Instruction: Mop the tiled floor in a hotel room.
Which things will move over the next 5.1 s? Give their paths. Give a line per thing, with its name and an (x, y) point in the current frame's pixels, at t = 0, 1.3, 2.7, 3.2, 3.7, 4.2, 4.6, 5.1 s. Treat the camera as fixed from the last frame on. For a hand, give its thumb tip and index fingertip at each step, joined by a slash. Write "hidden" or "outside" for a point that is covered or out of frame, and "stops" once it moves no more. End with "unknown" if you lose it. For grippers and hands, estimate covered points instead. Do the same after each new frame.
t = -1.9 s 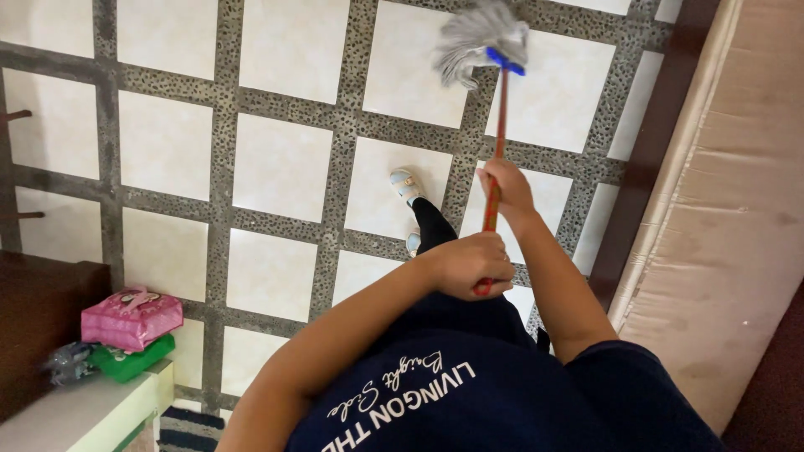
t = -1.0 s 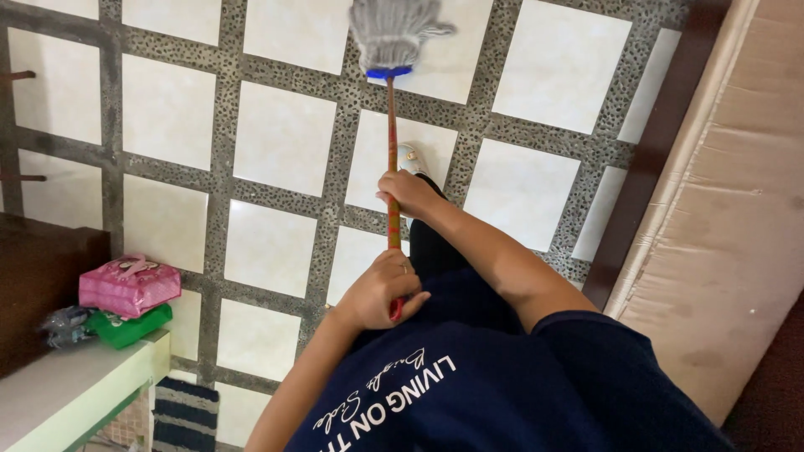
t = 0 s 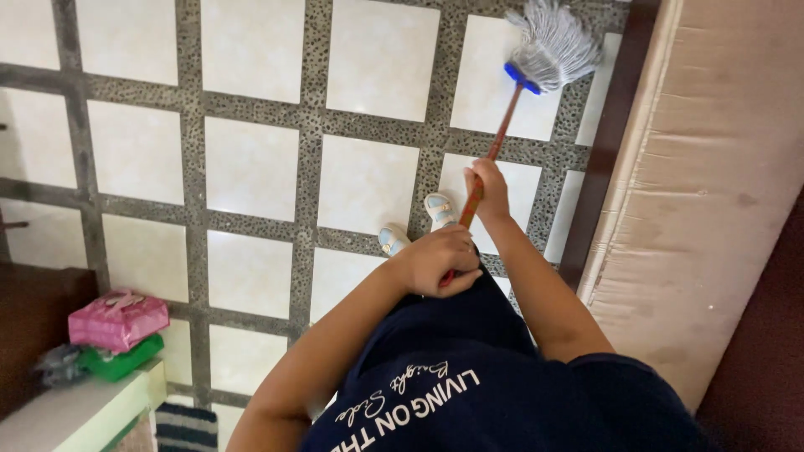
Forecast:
string mop with red handle: (499, 138) (490, 175) (389, 240) (310, 264) (432, 284) (276, 308) (309, 310) (451, 308)
left hand: (475, 277)/(458, 275) (521, 324)/(496, 332) (404, 379)/(383, 386) (354, 408)/(335, 415) (415, 393)/(396, 390) (319, 441)/outside outside (409, 421)/(390, 418)
right hand: (466, 169)/(473, 171) (461, 209)/(474, 211) (388, 251)/(396, 254) (321, 289)/(333, 286) (424, 282)/(436, 287) (296, 313)/(308, 311) (320, 323)/(330, 321) (433, 294)/(442, 300)

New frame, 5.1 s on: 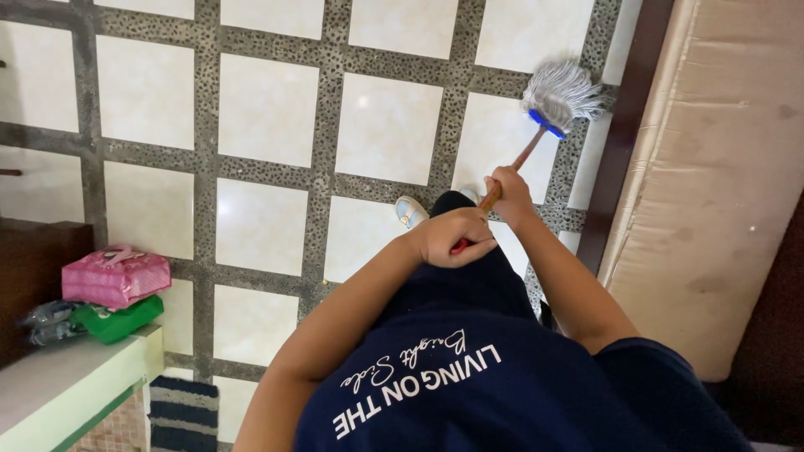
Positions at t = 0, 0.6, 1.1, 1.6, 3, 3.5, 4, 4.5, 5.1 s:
string mop with red handle: (523, 156) (391, 159) (556, 189) (463, 180) (506, 200) (533, 178) (588, 188) (496, 230) (462, 239)
left hand: (494, 247)/(469, 251) (459, 292)/(441, 299) (560, 312)/(524, 313) (501, 298)/(481, 315) (552, 334)/(528, 346) (574, 323)/(550, 326) (588, 300)/(560, 308) (546, 375)/(528, 381) (453, 313)/(438, 320)
right hand: (485, 178)/(495, 184) (377, 208)/(387, 207) (505, 220)/(517, 222) (431, 213)/(442, 214) (461, 231)/(473, 230) (490, 209)/(500, 209) (529, 205)/(540, 207) (465, 257)/(476, 254) (453, 254)/(462, 249)

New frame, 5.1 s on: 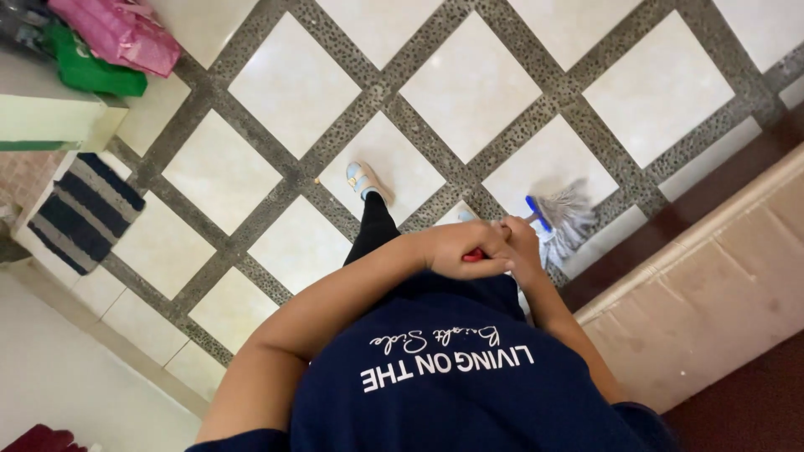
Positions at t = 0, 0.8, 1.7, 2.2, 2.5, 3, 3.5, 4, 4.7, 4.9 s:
string mop with red handle: (528, 220) (278, 9) (191, 55) (215, 74) (290, 92) (154, 63) (151, 85) (285, 78) (233, 117) (329, 130)
left hand: (506, 271)/(480, 269) (285, 135)/(258, 138) (179, 128)/(172, 150) (191, 193)/(178, 192) (250, 173)/(240, 176) (190, 150)/(175, 158) (190, 189)/(172, 191) (253, 164)/(248, 170) (213, 237)/(183, 235) (275, 244)/(244, 238)
right hand: (490, 230)/(498, 232) (300, 63)/(307, 65) (231, 101)/(241, 100) (265, 126)/(273, 124) (324, 128)/(331, 130) (211, 112)/(213, 104) (220, 140)/(221, 132) (321, 119)/(327, 115) (246, 167)/(259, 167) (326, 175)/(334, 176)

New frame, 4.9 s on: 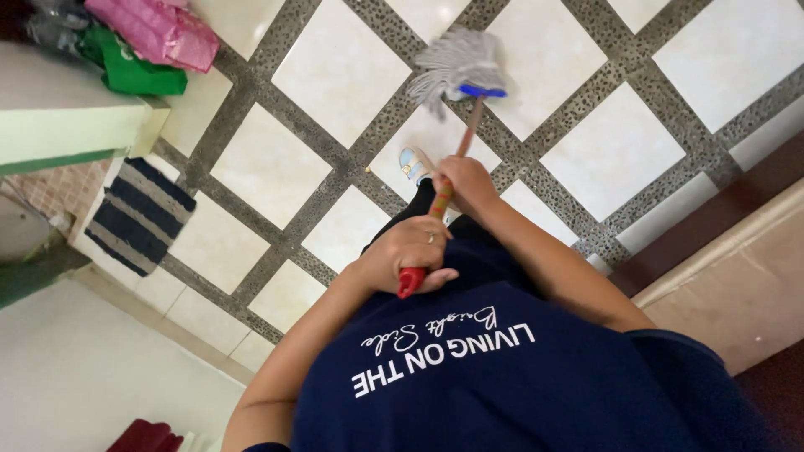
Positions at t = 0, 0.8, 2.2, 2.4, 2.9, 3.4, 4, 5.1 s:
string mop with red handle: (466, 141) (462, 159) (504, 243) (513, 254) (523, 282) (327, 203) (212, 270) (194, 292)
left hand: (457, 276)/(424, 272) (487, 308)/(459, 296) (490, 383)/(485, 384) (490, 395)/(484, 393) (502, 397)/(487, 393) (383, 331)/(375, 331) (199, 397)/(198, 403) (143, 410)/(140, 421)
right hand: (436, 180)/(445, 180) (412, 175)/(425, 184) (445, 243)/(456, 248) (455, 253)/(462, 256) (487, 277)/(499, 283) (341, 219)/(351, 218) (240, 283)/(247, 278) (238, 299)/(246, 295)

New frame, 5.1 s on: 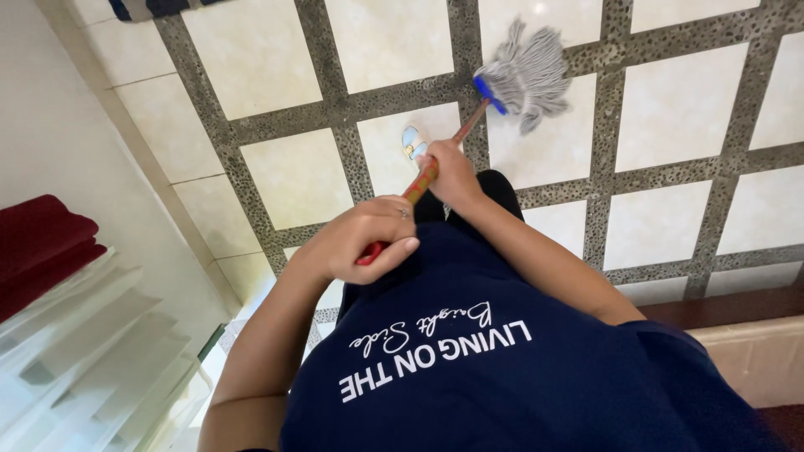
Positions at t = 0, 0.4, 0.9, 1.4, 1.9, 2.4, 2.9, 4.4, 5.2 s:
string mop with red handle: (465, 129) (342, 156) (417, 111) (462, 38) outside outside outside (266, 191) (180, 361)
left hand: (416, 247)/(386, 255) (397, 395)/(365, 365) outside/(349, 435) (450, 189)/(437, 187) (359, 105)/(340, 109) (429, 44)/(408, 44) outside/(312, 4) (240, 307)/(236, 319) outside
right hand: (417, 159)/(430, 161) (326, 204)/(343, 196) (374, 147)/(402, 153) (433, 86)/(447, 91) (291, 41)/(308, 36) outside outside (287, 206)/(305, 197) (234, 348)/(250, 338)

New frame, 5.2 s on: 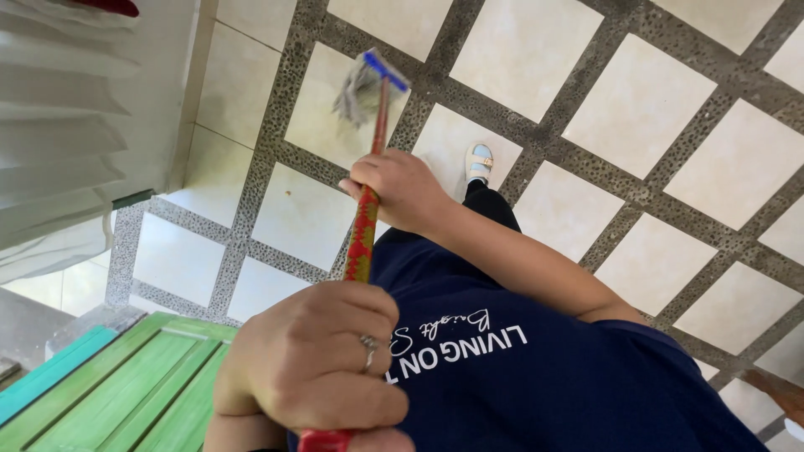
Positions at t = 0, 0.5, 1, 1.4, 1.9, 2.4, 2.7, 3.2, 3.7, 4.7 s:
string mop with red handle: (376, 148) (483, 100) (545, 100) outside outside outside outside outside outside outside
left hand: (416, 435)/(391, 395) (447, 223)/(450, 220) (485, 193)/(499, 189) (446, 97)/(468, 81) (518, 36)/(532, 24) outside outside outside outside outside
right hand: (344, 192)/(368, 193) (448, 132)/(456, 131) (505, 124)/(511, 122) (458, 27)/(456, 13) (530, 27)/(529, 15) (460, 0)/outside outside outside outside outside

